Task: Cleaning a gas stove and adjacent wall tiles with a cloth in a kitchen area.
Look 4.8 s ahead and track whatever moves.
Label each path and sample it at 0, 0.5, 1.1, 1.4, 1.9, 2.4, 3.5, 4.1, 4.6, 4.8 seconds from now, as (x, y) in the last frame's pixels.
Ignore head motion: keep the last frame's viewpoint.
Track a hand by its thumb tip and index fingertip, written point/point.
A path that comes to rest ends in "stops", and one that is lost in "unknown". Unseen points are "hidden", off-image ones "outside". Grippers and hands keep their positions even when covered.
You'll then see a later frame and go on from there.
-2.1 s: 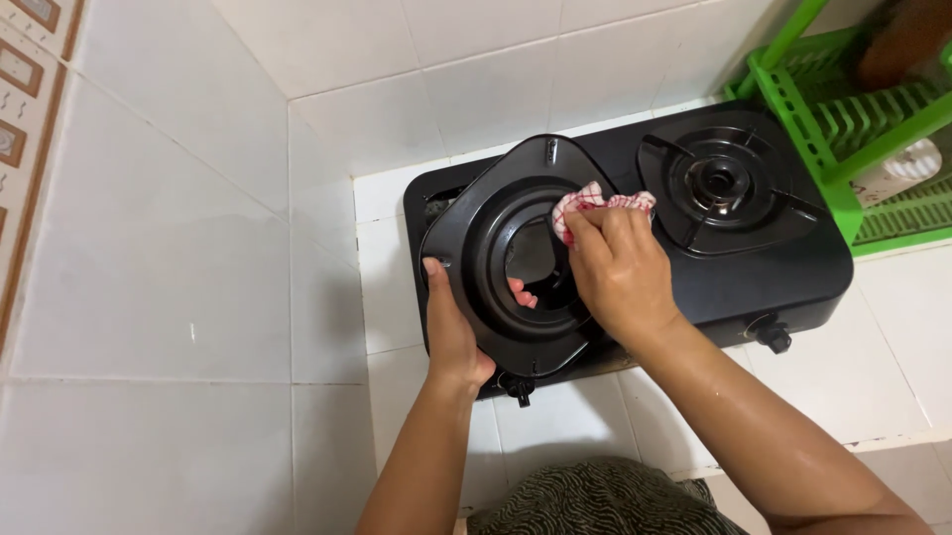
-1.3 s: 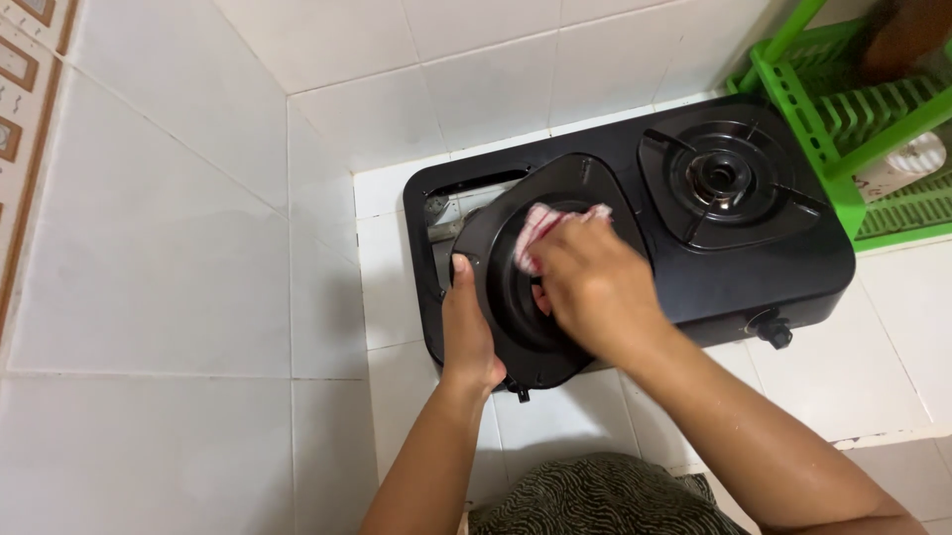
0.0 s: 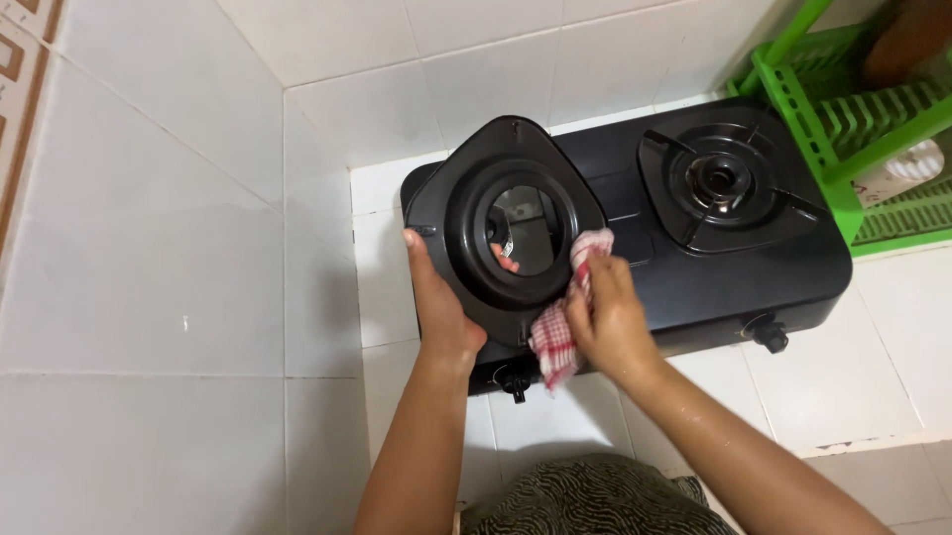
black burner pan support: (513, 232) (542, 240) (515, 234) (539, 231) (540, 249) (517, 228) (520, 225) (521, 281) (413, 316) (417, 328)
red and white checkered cloth: (568, 312) (493, 226) (628, 296) (625, 330) (562, 313) (596, 246) (459, 253) (565, 236) (621, 252) (582, 176)
left hand: (402, 233)/(482, 232) (429, 243)/(510, 221) (407, 235)/(482, 230) (414, 248)/(484, 239) (493, 262)/(511, 233) (487, 280)/(510, 260) (448, 283)/(488, 251) (480, 311)/(491, 297) (372, 355)/(368, 317) (376, 366)/(367, 330)
right hand: (578, 291)/(590, 256) (491, 276)/(471, 241) (641, 281)/(627, 267) (622, 256)/(606, 257) (566, 332)/(556, 320) (585, 302)/(595, 258) (488, 282)/(475, 239) (594, 269)/(567, 246) (601, 311)/(595, 260) (566, 217)/(558, 185)

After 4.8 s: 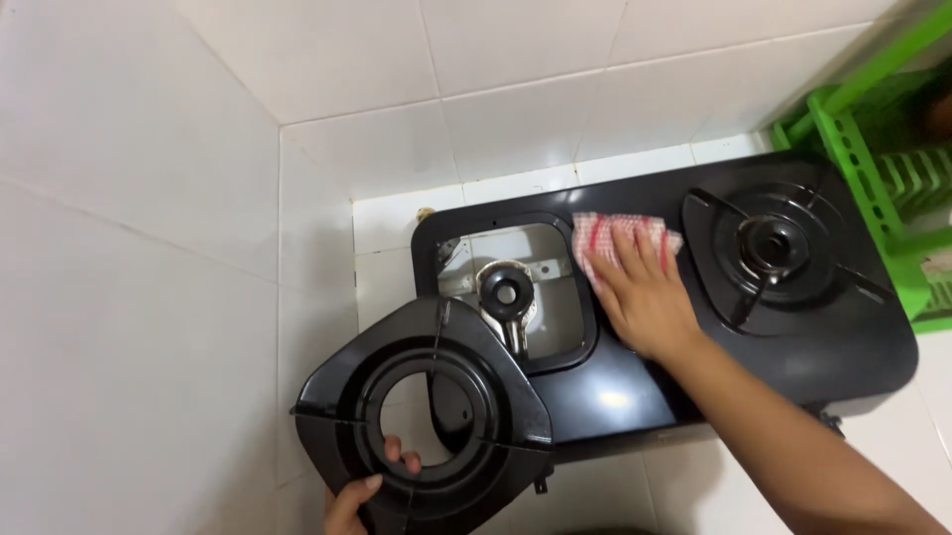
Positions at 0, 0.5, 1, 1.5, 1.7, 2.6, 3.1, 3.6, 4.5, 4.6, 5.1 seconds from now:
black burner pan support: (424, 416) (414, 402) (430, 423) (445, 449) (442, 455) (419, 342) (403, 335) (395, 332) (387, 309) (376, 315) (401, 331)
red and white checkered cloth: (620, 244) (580, 217) (685, 316) (519, 199) (466, 214) (594, 398) (543, 415) (501, 433) (438, 246) (419, 256) (453, 344)
left hand: (376, 473)/(366, 415) (373, 460)/(366, 411) (379, 475)/(376, 419) (385, 495)/(381, 442) (380, 491)/(376, 442) (366, 416)/(368, 362) (349, 410)/(352, 361) (343, 401)/(346, 355) (339, 369)/(345, 340) (331, 373)/(333, 342) (349, 384)/(357, 350)
right hand: (599, 289)/(592, 250) (567, 267)/(559, 230) (664, 360)/(670, 320) (437, 203)/(457, 208) (388, 242)/(410, 242) (603, 450)/(578, 409) (496, 464)/(476, 417) (506, 467)/(471, 438) (405, 284)/(396, 244) (389, 323)/(378, 285) (422, 477)/(406, 448)

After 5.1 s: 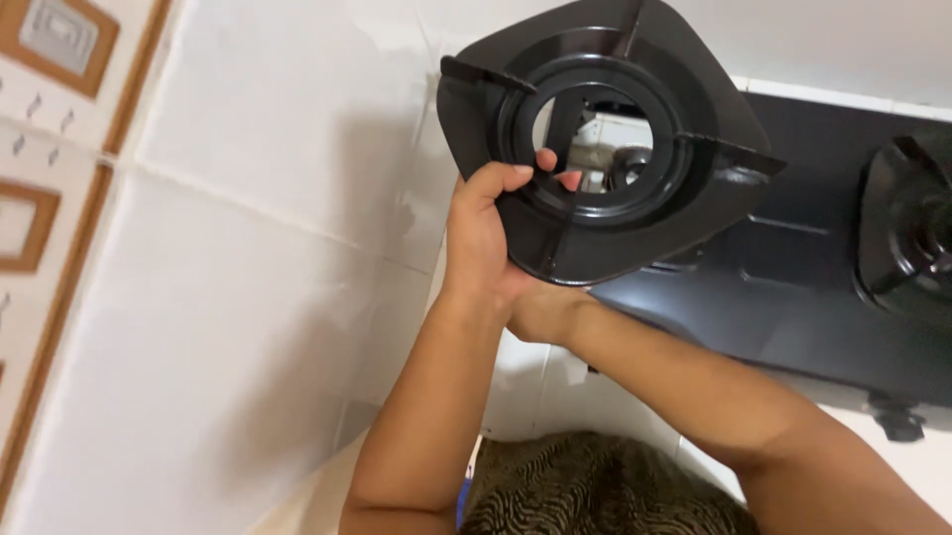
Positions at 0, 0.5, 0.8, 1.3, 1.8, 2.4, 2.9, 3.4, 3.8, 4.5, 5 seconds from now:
black burner pan support: (598, 140) (608, 152) (618, 154) (601, 163) (615, 176) (589, 182) (595, 175) (586, 188) (549, 220) (539, 209) (609, 216)
red and white checkered cloth: (582, 208) (578, 311) (520, 308) (735, 284) (594, 219) (581, 329) (651, 255) (752, 317) (790, 135) (549, 214) (773, 315)
left hand: (521, 172)/(536, 144) (533, 178)/(551, 155) (540, 180)/(561, 165) (526, 187)/(550, 175) (535, 198)/(563, 190) (515, 210)/(536, 195) (521, 202)/(546, 191) (517, 211)/(529, 184) (494, 241)/(504, 207) (473, 237)/(492, 213) (552, 205)/(568, 200)
right hand: (494, 317)/(485, 288) (618, 344)/(594, 335) (527, 331)/(526, 303) (721, 338)/(718, 278) (552, 312)/(545, 272) (589, 341)/(567, 331) (573, 305)/(575, 221) (716, 351)/(738, 296) (757, 104)/(777, 75) (514, 279)/(497, 252) (715, 373)/(709, 320)

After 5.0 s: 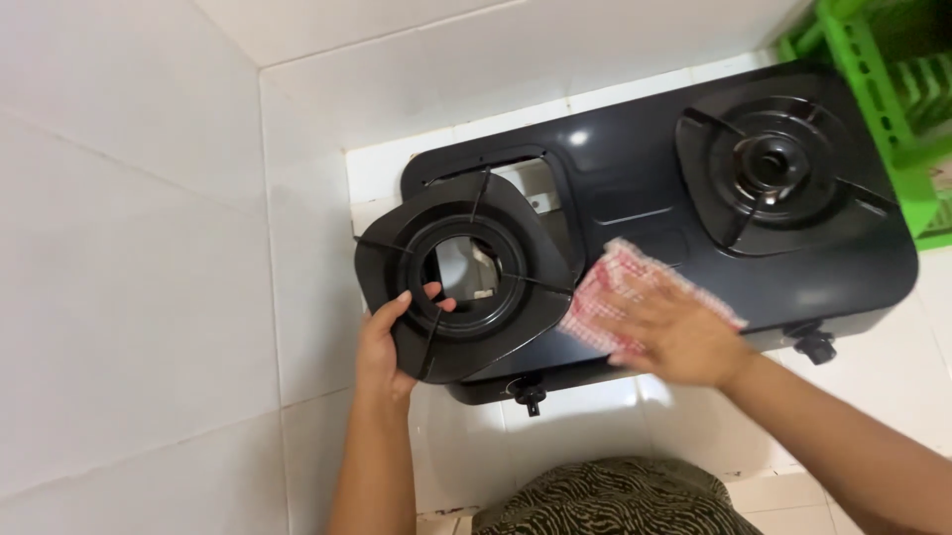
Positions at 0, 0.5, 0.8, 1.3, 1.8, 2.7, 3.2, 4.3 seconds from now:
black burner pan support: (464, 276) (493, 237) stops
black burner pan support: (772, 166) (772, 166) (772, 166) (772, 166) (772, 166) (772, 166) (772, 166) (769, 202)
red and white checkered cloth: (632, 297) (693, 301) (688, 299) (622, 169) (611, 145) (471, 354) (756, 319) (917, 223)
left hand: (403, 296)/(422, 281) (442, 242)/(440, 227) (444, 237)/(410, 228) (440, 241)/(407, 218) (427, 277)/(402, 255) (403, 382)/(396, 364) (476, 369)/(468, 355) (745, 245)/(732, 240)
right hand: (614, 369)/(585, 326) (664, 345)/(668, 305) (655, 345)/(657, 304) (588, 200)/(584, 157) (575, 180)/(579, 136) (474, 411)/(440, 388) (745, 365)/(715, 326) (924, 233)/(933, 207)

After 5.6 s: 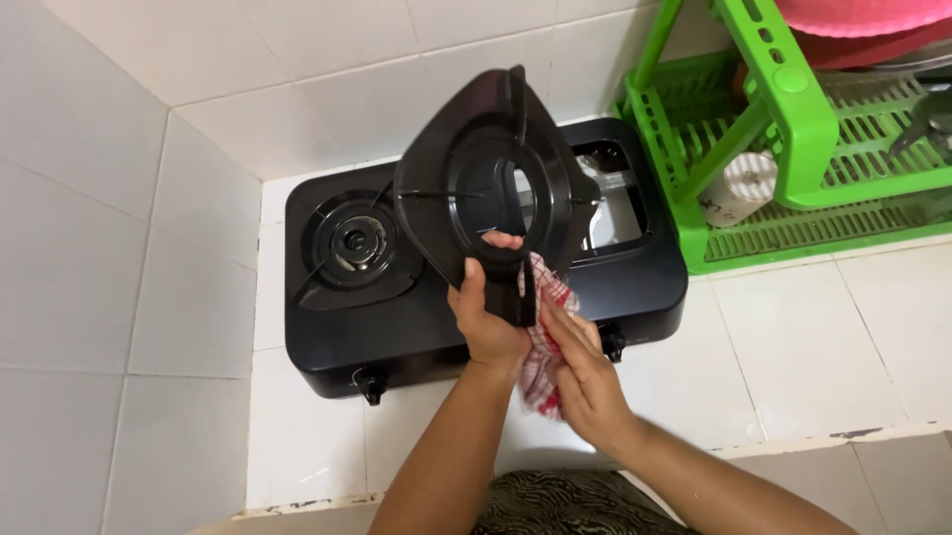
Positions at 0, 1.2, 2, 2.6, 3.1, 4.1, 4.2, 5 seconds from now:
black burner pan support: (495, 198) (472, 198) (477, 249) (517, 284) (487, 269) (525, 297) (526, 301) (525, 258)
red and white checkered cloth: (546, 334) (513, 333) (543, 254) (557, 226) (549, 242) (522, 212) (545, 223) (577, 148)
left hand: (470, 260)/(496, 239) (420, 226)/(452, 221) (417, 274)/(443, 256) (444, 299)/(473, 289) (416, 289)/(443, 262) (444, 303)/(476, 287) (445, 304)/(474, 291) (463, 271)/(487, 254)
right hand: (567, 356)/(544, 304) (536, 338)/(513, 321) (593, 280)/(543, 258) (584, 251)/(546, 241) (591, 268)/(550, 260) (567, 249)/(536, 259) (572, 252)/(560, 257) (612, 167)/(575, 161)

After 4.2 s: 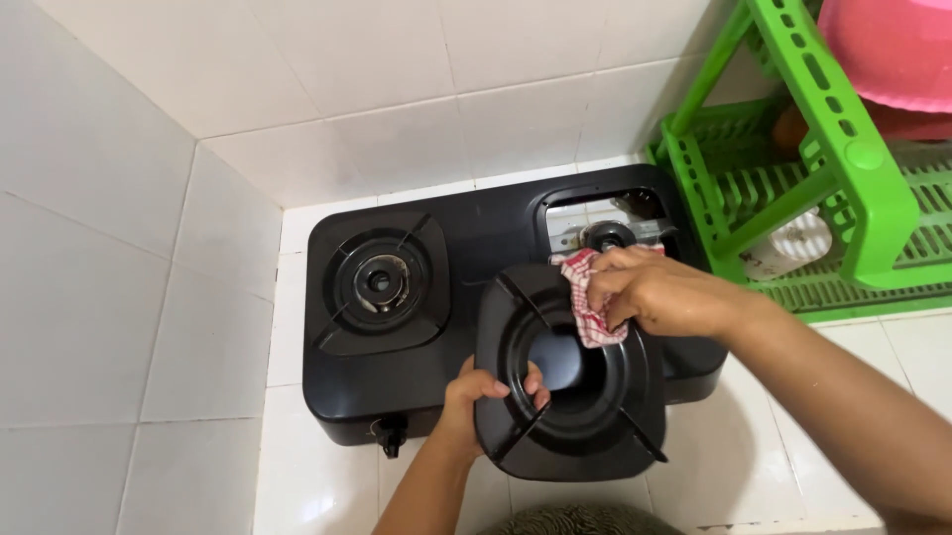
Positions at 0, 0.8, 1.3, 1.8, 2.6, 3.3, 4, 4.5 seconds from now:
black burner pan support: (571, 370) (569, 322) (580, 266) (535, 256) (520, 256) (520, 260) (540, 282) (575, 278)
red and white checkered cloth: (597, 293) (636, 221) (534, 280) (528, 315) (494, 308) (560, 313) (621, 302) (699, 248)
left hand: (495, 384)/(524, 368) (514, 348)/(537, 327) (514, 312)/(562, 290) (491, 310)/(535, 287) (427, 301)/(505, 270) (454, 302)/(501, 274) (452, 282)/(510, 268) (495, 283)/(545, 303)
right hand: (626, 326)/(614, 331) (674, 242)/(636, 235) (541, 280)/(545, 247) (530, 321)/(522, 304) (507, 369)/(486, 324) (562, 380)/(542, 331) (642, 327)/(632, 300) (708, 208)/(719, 210)

